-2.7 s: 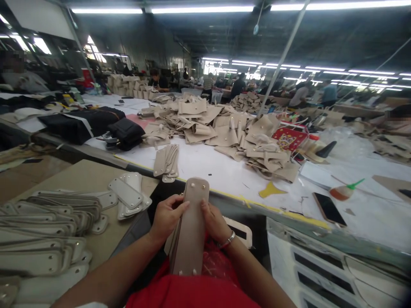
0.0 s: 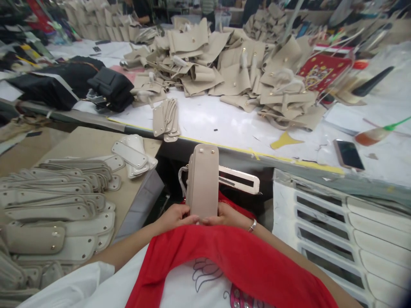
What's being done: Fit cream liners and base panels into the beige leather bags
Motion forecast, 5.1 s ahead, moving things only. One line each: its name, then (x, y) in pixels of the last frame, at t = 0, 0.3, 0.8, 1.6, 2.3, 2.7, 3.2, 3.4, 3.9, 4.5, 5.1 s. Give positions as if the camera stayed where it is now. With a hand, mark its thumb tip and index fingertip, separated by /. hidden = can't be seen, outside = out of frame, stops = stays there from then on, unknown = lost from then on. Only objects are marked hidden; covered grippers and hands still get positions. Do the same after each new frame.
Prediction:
beige studded base panel: (205, 183) (205, 180) (205, 178) (209, 169) (208, 166) (204, 175) (202, 174) (202, 176) (206, 175) (204, 177) (208, 179)
beige leather bag: (190, 182) (189, 179) (191, 175) (195, 168) (191, 165) (189, 170) (188, 167) (190, 169) (192, 173) (189, 175) (193, 179)
right hand: (204, 221)/(197, 216) (206, 213)/(200, 207) (208, 202)/(203, 201) (215, 207)/(211, 188) (207, 204)/(204, 188) (207, 183)/(202, 187) (205, 187)/(198, 191) (207, 188)/(197, 191) (218, 152)/(220, 146) (211, 155)/(206, 155) (219, 173)/(217, 160)

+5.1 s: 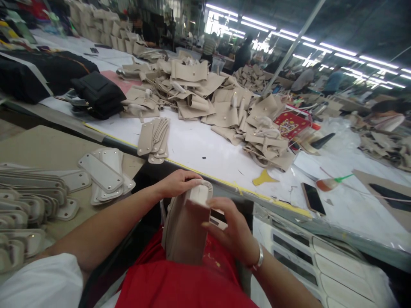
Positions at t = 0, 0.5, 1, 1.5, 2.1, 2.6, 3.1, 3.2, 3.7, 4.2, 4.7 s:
beige studded base panel: (193, 229) (225, 240) (283, 247) (303, 223) (246, 166) (238, 171) (242, 170) (240, 171) (243, 177) (222, 180) (241, 179)
beige leather bag: (175, 224) (214, 199) (280, 219) (298, 202) (243, 155) (237, 160) (240, 163) (238, 164) (238, 158) (233, 156) (240, 162)
left hand: (200, 183)/(205, 183) (202, 255)/(198, 200) (252, 243)/(267, 215) (265, 214)/(284, 199) (232, 172)/(240, 157) (227, 174)/(233, 162) (260, 170)/(248, 165) (257, 176)/(251, 170) (251, 179)/(250, 177) (254, 176)/(252, 173) (226, 185)/(234, 169)
right hand: (207, 225)/(206, 209) (253, 237)/(250, 237) (330, 284)/(325, 272) (343, 249)/(337, 240) (260, 170)/(257, 167) (246, 179)/(242, 173) (252, 176)/(248, 173) (250, 178)/(246, 175) (238, 184)/(233, 180) (210, 192)/(211, 190) (261, 185)/(257, 184)

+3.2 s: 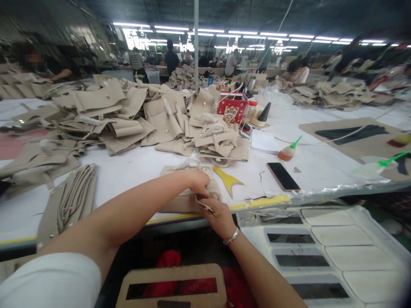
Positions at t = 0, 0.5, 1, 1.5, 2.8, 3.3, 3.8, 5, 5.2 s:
beige studded base panel: (186, 204) (195, 207) (160, 241) (192, 215) hidden hidden hidden outside outside
beige leather bag: (185, 190) (186, 180) (179, 180) (183, 190) outside hidden outside outside outside
left hand: (209, 198)/(202, 190) (208, 201)/(208, 196) (210, 195)/(208, 190) (176, 235)/(178, 205) unknown
right hand: (202, 208)/(196, 204) (191, 223)/(185, 219) (134, 291)/(137, 283) (218, 210)/(214, 208) unknown

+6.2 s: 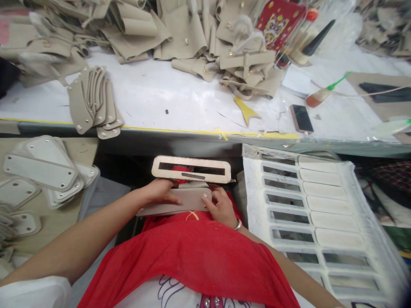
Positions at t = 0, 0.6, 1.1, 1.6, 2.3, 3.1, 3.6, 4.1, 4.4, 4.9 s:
beige studded base panel: (178, 201) (174, 201) (172, 202) (171, 204) (169, 208) (170, 237) outside (295, 284) (286, 262) (294, 264)
beige leather bag: (187, 186) (187, 187) (196, 187) (196, 191) (195, 191) (178, 258) hidden (370, 281) (335, 267) (338, 265)
left hand: (181, 203)/(179, 190) (180, 199)/(183, 186) (205, 195)/(202, 191) (205, 198)/(203, 197) (203, 202)/(198, 202) (224, 198)/(216, 191) unknown
right hand: (204, 197)/(209, 203) (207, 196)/(212, 204) (205, 197)/(211, 204) (204, 201)/(210, 207) (199, 209)/(207, 208) (222, 203)/(229, 217) unknown

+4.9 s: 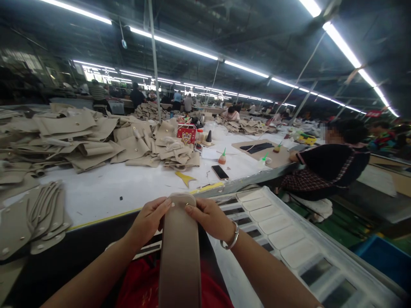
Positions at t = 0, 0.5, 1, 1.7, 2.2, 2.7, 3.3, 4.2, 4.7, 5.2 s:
beige studded base panel: (180, 255) (178, 249) (177, 247) (175, 255) (176, 267) (173, 260) (174, 251) (174, 253) (177, 251) (172, 250)
beige leather bag: (197, 244) (161, 245) (159, 242) (156, 250) (158, 258) (190, 257) (158, 251) (158, 227) (161, 230) (187, 251)
left hand: (172, 200)/(172, 212) (173, 203)/(165, 213) (174, 192)/(161, 209) (174, 204)/(175, 209) (176, 208)/(176, 213) (172, 202)/(171, 207) (167, 216)/(162, 223) (166, 233)/(161, 246) (167, 249)/(160, 265) (168, 257)/(166, 258)
right hand: (186, 207)/(181, 210) (189, 195)/(190, 211) (179, 199)/(188, 207) (178, 211)/(192, 211) (178, 212)/(188, 216) (178, 215)/(194, 224) (181, 205)/(186, 219) (179, 222)/(180, 232) (184, 237)/(184, 246) (180, 241)/(177, 251)

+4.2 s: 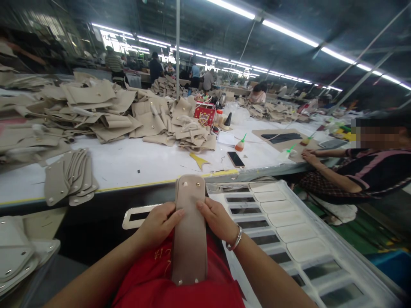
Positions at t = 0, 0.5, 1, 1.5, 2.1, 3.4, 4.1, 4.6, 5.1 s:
beige studded base panel: (190, 229) (193, 228) (188, 226) (187, 223) (186, 224) (181, 217) (184, 224) (187, 223) (186, 220)
beige leather bag: (177, 204) (178, 207) (203, 229) (174, 207) (170, 207) (163, 195) (169, 217) (171, 218) (170, 214)
left hand: (184, 210)/(178, 221) (184, 225)/(176, 237) (185, 232)/(181, 231) (185, 226)/(180, 238) (180, 241)/(181, 248) (172, 211)/(175, 218) (179, 183)/(177, 194) (185, 182)/(185, 190) (183, 185)/(182, 166)
right hand: (198, 203)/(196, 212) (200, 217)/(199, 225) (196, 220)/(193, 228) (194, 233)/(191, 241) (190, 246)/(192, 254) (183, 207)/(182, 210) (190, 185)/(187, 192) (190, 180)/(187, 181) (191, 188)/(187, 185)

